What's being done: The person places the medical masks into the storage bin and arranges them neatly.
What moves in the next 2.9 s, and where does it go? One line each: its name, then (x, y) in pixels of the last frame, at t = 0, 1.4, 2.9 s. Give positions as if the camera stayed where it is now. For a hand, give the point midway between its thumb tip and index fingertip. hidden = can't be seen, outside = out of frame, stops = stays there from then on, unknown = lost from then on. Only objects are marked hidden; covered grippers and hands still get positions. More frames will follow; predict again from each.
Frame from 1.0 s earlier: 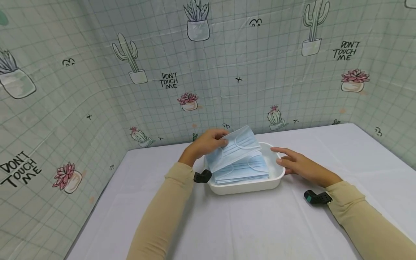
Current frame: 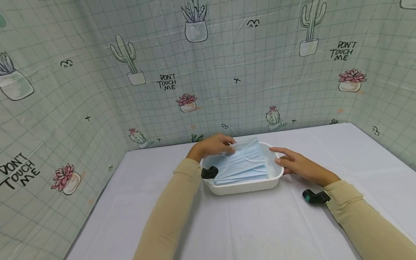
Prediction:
light blue medical mask: (239, 158) (240, 166) (239, 168)

